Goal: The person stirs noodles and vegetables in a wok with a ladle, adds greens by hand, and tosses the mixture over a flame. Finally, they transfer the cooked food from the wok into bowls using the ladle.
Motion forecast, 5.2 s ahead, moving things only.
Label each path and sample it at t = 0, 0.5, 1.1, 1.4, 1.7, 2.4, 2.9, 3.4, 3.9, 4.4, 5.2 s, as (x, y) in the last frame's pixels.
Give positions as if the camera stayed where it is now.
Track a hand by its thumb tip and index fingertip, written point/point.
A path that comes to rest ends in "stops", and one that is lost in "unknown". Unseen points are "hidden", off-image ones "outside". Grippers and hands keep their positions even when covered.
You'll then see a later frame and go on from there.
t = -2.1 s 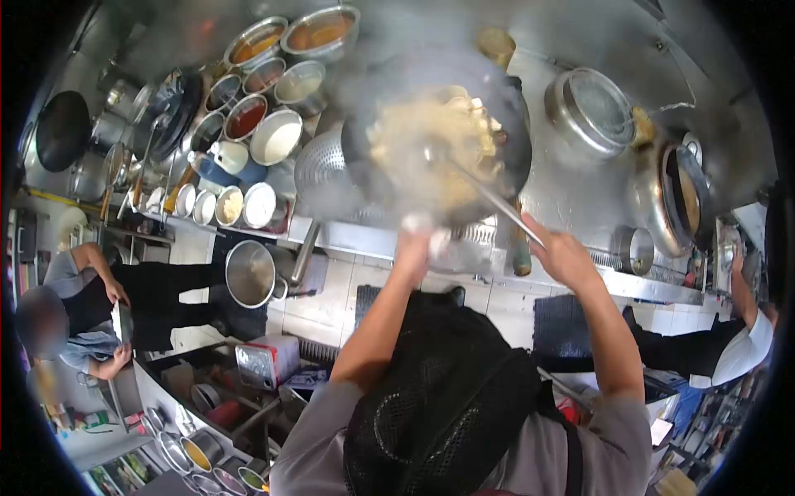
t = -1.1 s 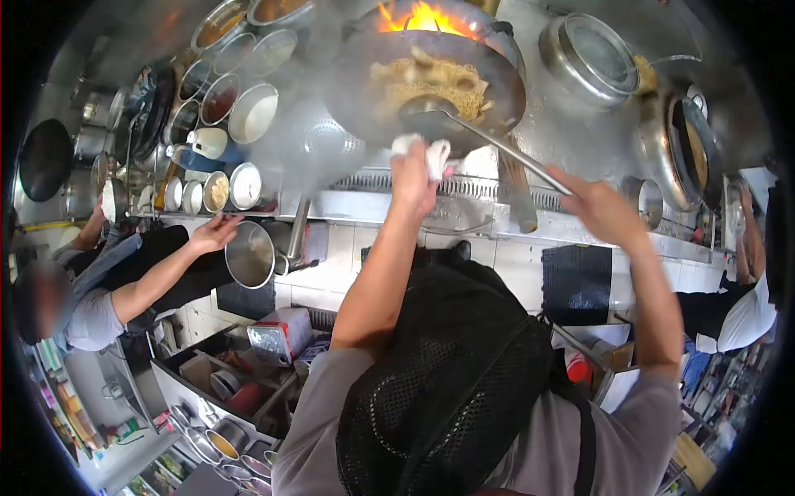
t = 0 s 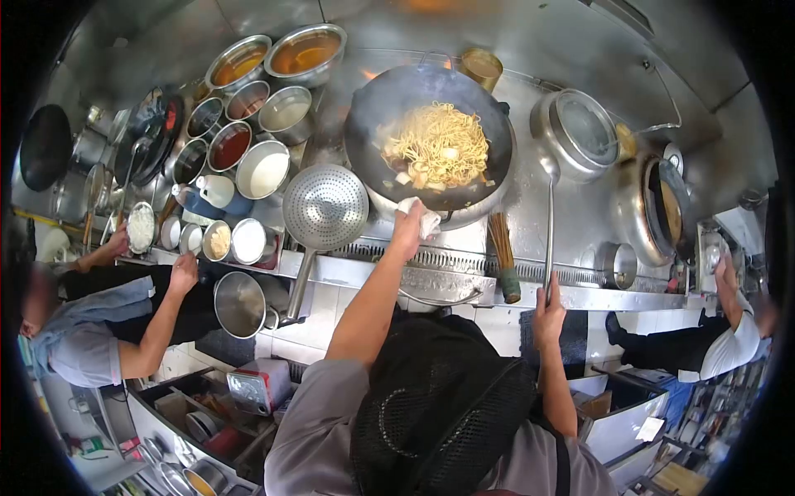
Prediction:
long steel ladle: (550, 223) (525, 237) (540, 245) stops
white cloth: (419, 216) (369, 269) stops
handful of chopped greens: hidden hidden hidden hidden hidden outside outside outside outside outside (454, 146)
left hand: (419, 201)/(421, 200) (367, 268)/(352, 248) (340, 345)/(318, 344) (257, 478)/(252, 478) outside/(253, 491) outside outside outside outside outside (423, 122)/(406, 99)
right hand: (542, 289)/(556, 269) (521, 293)/(531, 268) (533, 264)/(540, 249) (519, 264)/(525, 250) (430, 295)/(417, 272) (372, 336)/(360, 318) (387, 336)/(385, 322) (403, 342)/(394, 329) (408, 348)/(398, 336) (420, 340)/(413, 328) (535, 327)/(537, 314)

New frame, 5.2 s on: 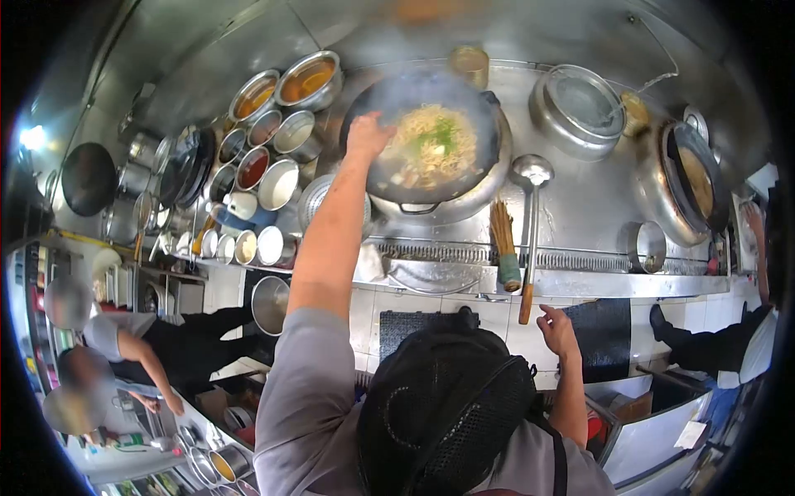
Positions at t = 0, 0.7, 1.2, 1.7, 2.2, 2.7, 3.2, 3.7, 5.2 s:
black wok: (421, 138) (421, 138) (421, 138) (421, 138) (421, 138) (421, 138) (421, 138) (421, 138) (410, 160)
long steel ladle: (532, 229) (553, 201) (440, 155) (459, 183) (472, 173) (430, 170) (420, 167) (471, 158) (465, 191)
white cloth: (369, 263) (369, 263) (381, 256) (363, 237) (385, 239) (369, 251) (374, 250) (381, 240) (409, 231)
left hand: (392, 124)/(377, 107) (344, 254)/(339, 250) (383, 261)/(372, 249) (360, 232)/(368, 224) (371, 223)/(396, 227) (354, 236)/(380, 240) (358, 235)/(382, 239) (370, 225)/(388, 228) (409, 212)/(415, 207)
right hand: (539, 316)/(541, 303) (548, 279)/(557, 266) (451, 186)/(459, 171) (517, 236)/(505, 207) (512, 225)/(510, 198) (437, 204)/(450, 189) (446, 203)/(447, 179) (556, 205)/(533, 178) (527, 255)/(526, 230)

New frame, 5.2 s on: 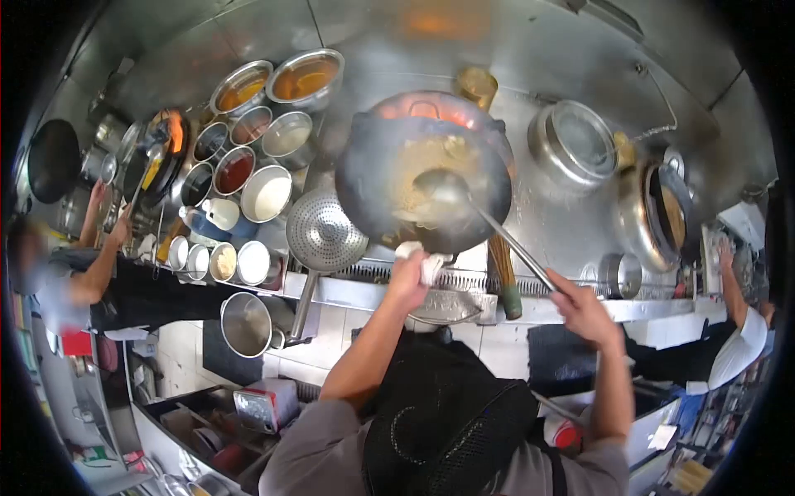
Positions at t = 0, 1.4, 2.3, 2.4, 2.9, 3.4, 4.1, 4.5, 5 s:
black wok: (424, 184) (418, 165) (419, 192) (417, 198) (423, 203) (426, 184) (423, 193) (424, 180) (423, 199)
long steel ladle: (499, 229) (510, 253) (477, 249) (500, 243) (482, 251) (478, 229) (492, 241) (476, 223) (489, 252)
white cloth: (424, 260) (424, 239) (414, 283) (413, 296) (415, 295) (417, 262) (418, 292) (424, 273) (413, 297)
left hand: (425, 241)/(430, 235) (426, 227)/(427, 223) (419, 263)/(421, 255) (417, 270)/(418, 262) (420, 284)/(418, 271) (420, 263)/(422, 257) (420, 271)/(418, 261) (423, 264)/(420, 257) (420, 284)/(419, 274)
right hand: (554, 294)/(551, 270) (530, 319)/(535, 290) (526, 293)/(518, 263) (540, 288)/(533, 257) (531, 288)/(522, 259) (530, 283)/(522, 256) (536, 273)/(528, 249) (522, 270)/(518, 246) (545, 296)/(537, 269)

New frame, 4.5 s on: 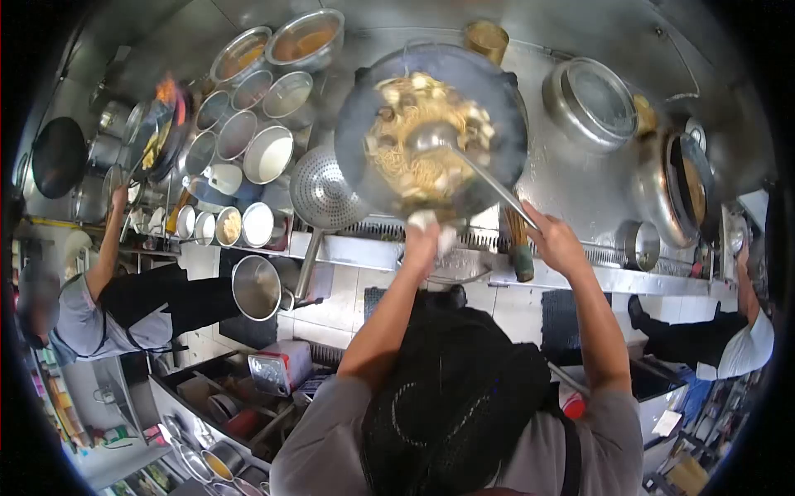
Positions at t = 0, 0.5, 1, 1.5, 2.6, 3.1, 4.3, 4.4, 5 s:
black wok: (431, 133) (429, 152) (428, 142) (430, 115) (426, 115) (427, 114) (427, 125) (419, 135) (428, 164)
long steel ladle: (484, 176) (497, 208) (478, 179) (500, 194) (542, 154) (504, 135) (519, 163) (513, 186) (488, 224)
white cloth: (431, 229) (419, 255) (418, 239) (421, 193) (418, 191) (419, 191) (429, 202) (423, 221) (414, 242)
left hand: (430, 220)/(427, 213) (426, 240)/(425, 230) (425, 226)/(422, 215) (424, 185)/(422, 177) (420, 182)/(423, 177) (423, 182)/(421, 174) (431, 189)/(439, 189) (426, 200)/(434, 198) (419, 236)/(424, 233)
right hand: (533, 229)/(530, 203) (557, 258)/(548, 228) (514, 256)/(519, 224) (524, 267)/(530, 244) (615, 207)/(596, 176) (500, 183)/(511, 164) (559, 229)/(561, 206) (572, 252)/(568, 226) (563, 269)/(549, 240)

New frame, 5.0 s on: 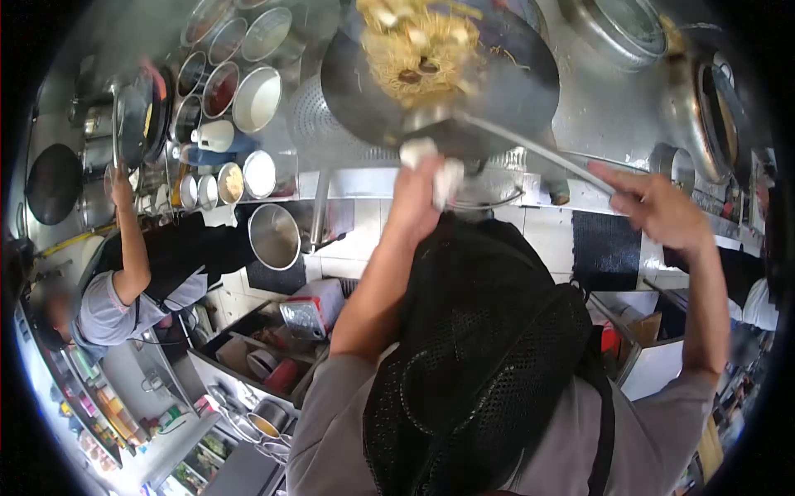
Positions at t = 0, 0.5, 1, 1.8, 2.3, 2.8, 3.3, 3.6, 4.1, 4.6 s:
black wok: (439, 77) (433, 52) (438, 25) (431, 79) (436, 61) (436, 70) (435, 58) (439, 53) (440, 61) (439, 67)
long steel ladle: (519, 143) (507, 117) (530, 123) (527, 119) (499, 117) (539, 111) (520, 110) (506, 96) (524, 125) (507, 100)
white cloth: (434, 167) (440, 143) (439, 110) (434, 199) (436, 156) (442, 176) (443, 170) (440, 142) (440, 158) (439, 184)
left hand: (438, 160)/(443, 156) (443, 130)/(446, 126) (441, 96)/(442, 90) (437, 168)/(430, 153) (436, 157)/(436, 147) (441, 157)/(437, 140) (447, 149)/(441, 133) (441, 122)/(447, 117) (445, 144)/(446, 136) (443, 165)/(439, 148)
right hand: (610, 200)/(593, 163) (584, 210)/(580, 169) (567, 207)/(573, 175) (581, 179)/(570, 137) (559, 179)/(549, 145) (582, 165)/(571, 134) (570, 145)/(560, 114) (554, 140)/(545, 107) (595, 188)/(584, 156) (561, 172)/(559, 139)

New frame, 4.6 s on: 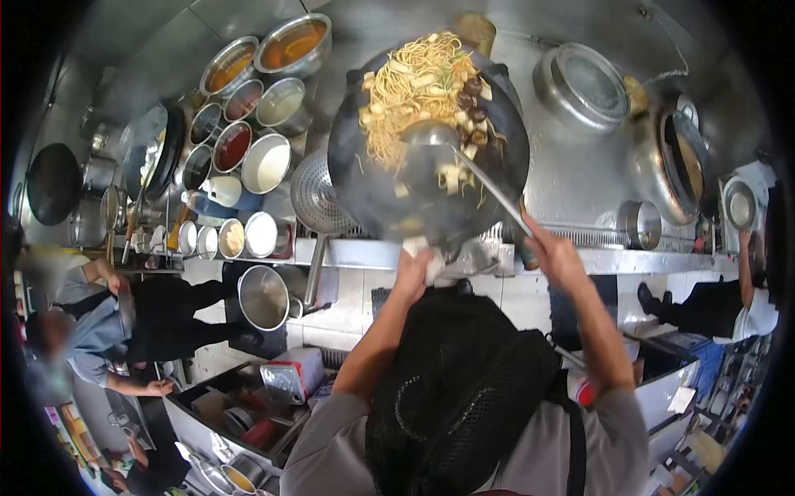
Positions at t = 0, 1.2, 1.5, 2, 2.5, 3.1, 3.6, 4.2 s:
black wok: (429, 151) (422, 112) stops
long steel ladle: (484, 180) (440, 148) (495, 167) (509, 167) (470, 148) (447, 144) (518, 159) (513, 161)
white cloth: (425, 255) (427, 190) stops
left hand: (429, 238)/(426, 223) (429, 177)/(429, 171) (421, 180)/(421, 173) stops
right hand: (530, 238)/(527, 210) (482, 182)/(477, 162) (563, 203)/(547, 183) (548, 208)/(547, 187) (480, 172)/(485, 156) (474, 171)/(468, 150) (585, 192)/(565, 172) (537, 195)/(537, 178)

